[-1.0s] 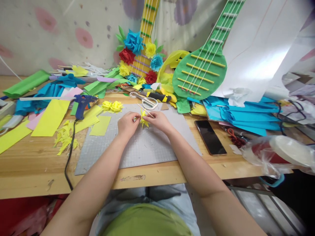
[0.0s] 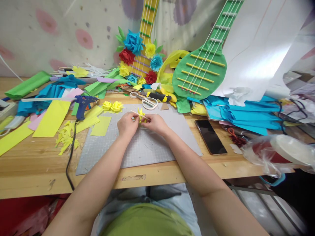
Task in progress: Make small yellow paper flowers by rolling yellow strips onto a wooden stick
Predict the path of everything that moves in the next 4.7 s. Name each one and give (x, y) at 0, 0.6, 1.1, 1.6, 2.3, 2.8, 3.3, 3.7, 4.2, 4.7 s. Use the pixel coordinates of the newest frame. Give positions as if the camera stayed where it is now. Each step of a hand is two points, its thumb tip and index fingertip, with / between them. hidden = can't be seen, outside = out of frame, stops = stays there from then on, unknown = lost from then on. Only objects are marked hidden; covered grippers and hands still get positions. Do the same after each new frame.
thin wooden stick: (148, 119) (148, 118) (149, 117) (154, 115) (155, 118) stops
left hand: (137, 118)/(137, 117) (136, 120)/(135, 111) (143, 122)/(136, 110) (143, 122)/(136, 111) (142, 121)/(140, 115) (142, 122)/(140, 115) (144, 123)/(141, 115) (142, 120)/(139, 118) (141, 120)/(139, 121) (141, 120)/(141, 121)
right hand: (143, 124)/(142, 123) (144, 119)/(143, 120) (143, 120)/(143, 121) (152, 115)/(153, 117) (146, 118)/(151, 121) (146, 117)/(149, 119) (146, 118)/(150, 119) (143, 117)/(151, 119) (145, 118)/(148, 119) (145, 120)/(145, 117)

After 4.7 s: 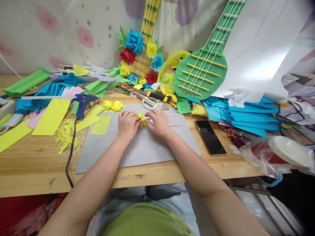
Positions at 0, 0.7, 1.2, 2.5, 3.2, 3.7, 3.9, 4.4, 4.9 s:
right hand: (146, 120)/(145, 117) (145, 118)/(148, 119) (147, 120)/(148, 119) (149, 121)/(150, 121) (149, 123)/(150, 123) (150, 121)/(151, 121) stops

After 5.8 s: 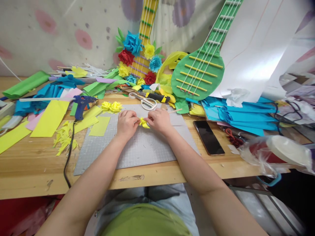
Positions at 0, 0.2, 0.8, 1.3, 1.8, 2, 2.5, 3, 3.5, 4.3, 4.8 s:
yellow paper flower: (143, 123) (144, 122) (141, 119) (141, 119) (141, 118) (140, 114) (141, 118) (141, 119) (141, 120) (142, 121) (140, 119)

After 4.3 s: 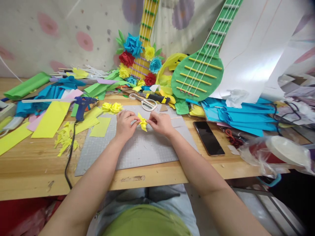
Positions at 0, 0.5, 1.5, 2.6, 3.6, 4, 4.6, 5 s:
yellow paper flower: (142, 122) (140, 120) (134, 129) (132, 115) (142, 122) stops
thin wooden stick: (157, 119) (157, 119) (168, 117) (168, 119) (153, 120) stops
left hand: (140, 120)/(139, 120) (138, 119)/(137, 119) (123, 113)/(124, 112) (129, 120)/(127, 123) (136, 121)/(135, 123) (138, 122)/(136, 124) (141, 123)/(139, 121) (140, 123)/(139, 121)
right hand: (147, 121)/(150, 121) (147, 120)/(148, 120) (159, 116)/(159, 116) (159, 115)/(158, 115) (143, 123)/(143, 110) (143, 124)/(140, 112) (146, 121)/(143, 111) (145, 122)/(143, 111)

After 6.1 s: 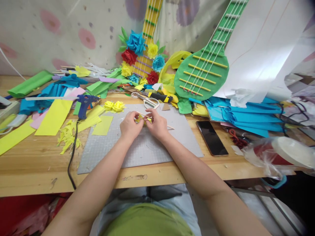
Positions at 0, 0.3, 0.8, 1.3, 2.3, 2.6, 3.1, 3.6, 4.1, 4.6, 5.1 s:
yellow paper flower: (142, 119) (143, 119) (140, 116) (142, 110) (144, 108) (144, 108) (142, 108) (140, 110) (138, 113) (140, 112) (142, 113)
left hand: (140, 119)/(140, 117) (139, 118)/(138, 117) (139, 113)/(141, 117) (141, 114)/(140, 115) (141, 115)/(140, 115) (141, 113)/(140, 115) (140, 113)/(139, 115) (139, 113)/(136, 115) (139, 112)/(136, 117) (140, 114)/(138, 115) (140, 116)/(138, 116)
right hand: (147, 120)/(145, 111) (147, 119)/(146, 111) (147, 119)/(143, 116) (146, 116)/(146, 116) (145, 118)/(147, 119) (144, 118)/(146, 120) (145, 119)/(145, 120) (144, 121)/(145, 120) (144, 120)/(144, 122) (147, 120)/(147, 121) (146, 121)/(147, 122)

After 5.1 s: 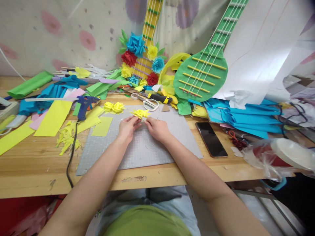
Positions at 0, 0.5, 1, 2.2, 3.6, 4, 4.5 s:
yellow paper flower: (141, 114) (140, 114) (140, 113) (139, 114) (139, 114) (140, 110) (141, 108)
left hand: (139, 117)/(137, 117) (138, 117)/(131, 116) (137, 117)/(128, 116) (138, 118)/(128, 117) (138, 116)/(127, 113) (139, 113)/(129, 110) (137, 111)/(128, 109)
right hand: (145, 122)/(146, 123) (145, 122)/(145, 124) (145, 122)/(146, 122) (145, 121)/(146, 122) (145, 120)/(145, 121) (145, 119)/(145, 118) (148, 116)/(146, 116)

